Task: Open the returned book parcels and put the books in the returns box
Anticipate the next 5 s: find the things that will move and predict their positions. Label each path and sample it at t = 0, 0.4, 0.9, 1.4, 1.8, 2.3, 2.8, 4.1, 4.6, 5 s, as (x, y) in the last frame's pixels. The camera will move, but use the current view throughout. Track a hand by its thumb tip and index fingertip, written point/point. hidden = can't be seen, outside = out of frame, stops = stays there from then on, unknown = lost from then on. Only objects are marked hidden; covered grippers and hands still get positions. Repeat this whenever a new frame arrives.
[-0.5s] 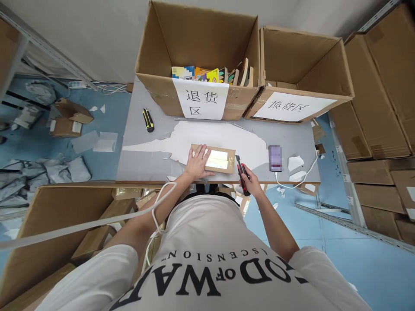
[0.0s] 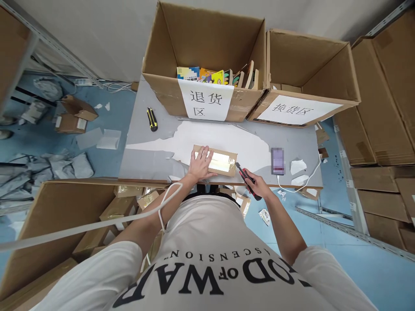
red and black utility knife: (248, 181) (249, 192) (254, 169) (245, 163) (244, 170) stops
left hand: (218, 174)/(213, 151) (218, 174)/(213, 152) (214, 175)/(213, 156) (203, 173)/(212, 168) (205, 174)/(211, 168) (201, 174)/(198, 149) (194, 169)/(197, 145) (201, 173)/(197, 153) (206, 177)/(195, 153) (205, 176)/(195, 153)
right hand: (244, 180)/(243, 169) (244, 187)/(242, 177) (253, 173)/(255, 164) (245, 164)/(247, 155) (218, 161)/(216, 151) (219, 156)/(215, 147) (221, 181)/(218, 177) (228, 175)/(235, 158) (210, 167)/(210, 151) (212, 167)/(209, 156)

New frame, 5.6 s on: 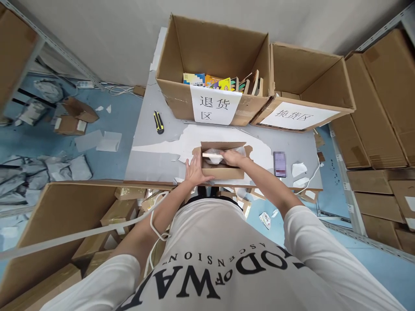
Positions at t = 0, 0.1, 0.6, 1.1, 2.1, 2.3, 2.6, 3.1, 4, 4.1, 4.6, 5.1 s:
small taped cardboard parcel: (222, 162) (222, 161) (207, 155) (221, 152) stops
white foam wrapping sleeve: (215, 156) (216, 154) (232, 155) (224, 164) (164, 141) (164, 151) (168, 154) stops
cream paperback book with pink and blue cover art: (216, 157) (217, 155) (234, 151) (227, 162) (246, 158) (246, 157) (243, 156) (252, 172) (235, 161) (235, 162) (241, 162) (238, 161)
left hand: (214, 176)/(200, 152) (213, 176)/(198, 151) (214, 170)/(204, 146) (219, 160)/(218, 154) (150, 147)/(147, 147) (153, 152)/(134, 156) (215, 176)/(212, 162) (222, 181)/(227, 174) (217, 178)/(218, 173) (215, 177)/(215, 169) (218, 173)/(213, 162) (218, 175)/(213, 184)
right hand: (225, 160)/(221, 157) (225, 158)/(222, 156) (247, 153)/(242, 141) unknown

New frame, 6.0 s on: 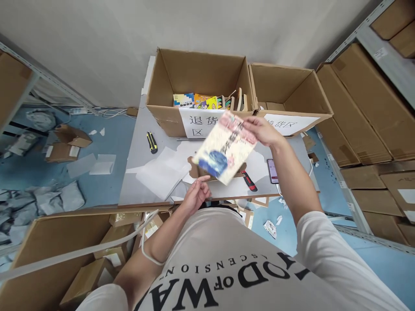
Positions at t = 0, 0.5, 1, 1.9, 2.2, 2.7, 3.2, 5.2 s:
small taped cardboard parcel: (211, 171) (211, 171) (211, 171) (216, 162) (215, 166) (215, 168) (215, 176) (216, 176)
cream paperback book with pink and blue cover art: (225, 147) (213, 98) (210, 103) hidden hidden hidden hidden hidden
left hand: (200, 181)/(208, 183) (182, 181)/(183, 184) (193, 182)/(192, 184) (203, 184)/(200, 178) (197, 180)/(196, 175) (196, 192)/(195, 181) (199, 179)/(193, 177) (205, 182)/(195, 178)
right hand: (240, 123)/(236, 126) (216, 91)/(219, 92) (220, 106)/(223, 102) (230, 177)/(231, 172) (233, 175)/(235, 179) (235, 187)/(236, 179) (235, 178)/(236, 182) (254, 184)/(241, 177)

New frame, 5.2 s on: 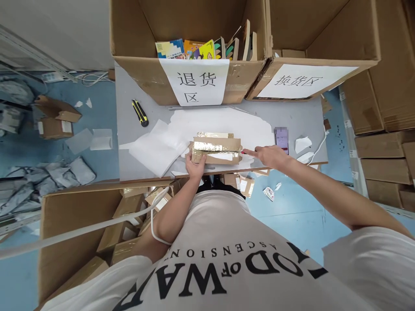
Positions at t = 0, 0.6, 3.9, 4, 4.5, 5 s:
small taped cardboard parcel: (216, 149) (215, 149) (258, 197) (257, 196) (264, 189) (264, 189)
red and black utility knife: (252, 153) (259, 143) hidden hidden hidden hidden
white foam wrapping sleeve: (158, 149) (158, 149) (257, 173) (257, 172) (254, 173) (255, 166)
left hand: (204, 156)/(194, 152) (204, 156)/(193, 152) (261, 188)/(257, 189) (260, 188)/(256, 189) (250, 178)/(245, 179) (243, 178)/(242, 169)
right hand: (258, 157)/(244, 150) (261, 153)/(258, 142) (268, 210)/(262, 207) (267, 210)/(261, 206) (256, 207)/(252, 207) (247, 195)/(248, 193)

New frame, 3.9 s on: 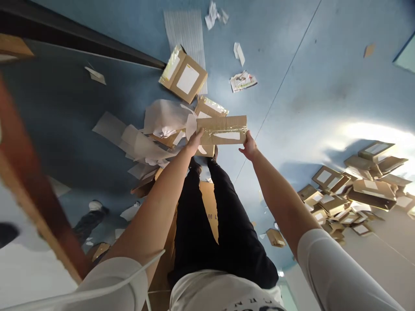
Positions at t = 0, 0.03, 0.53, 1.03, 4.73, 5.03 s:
small taped cardboard parcel: (222, 130) (221, 130) (218, 104) (218, 104) hidden hidden
white foam wrapping sleeve: (170, 118) (170, 117) (180, 116) (174, 97) hidden hidden
left hand: (202, 126)/(206, 128) (203, 127)/(206, 128) (183, 133)/(186, 135) (188, 133)/(174, 126) (195, 161)/(196, 156) (119, 273)/(141, 205)
right hand: (248, 130)/(241, 132) (248, 130)/(240, 131) (236, 142)/(236, 141) (215, 142)/(214, 136) unknown

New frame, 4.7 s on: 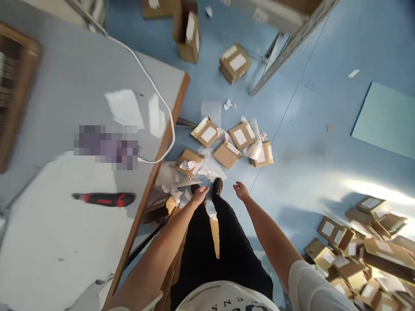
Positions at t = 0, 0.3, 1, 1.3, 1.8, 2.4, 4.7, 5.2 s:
left hand: (211, 187)/(210, 185) (187, 218)/(189, 199) outside outside outside outside unknown

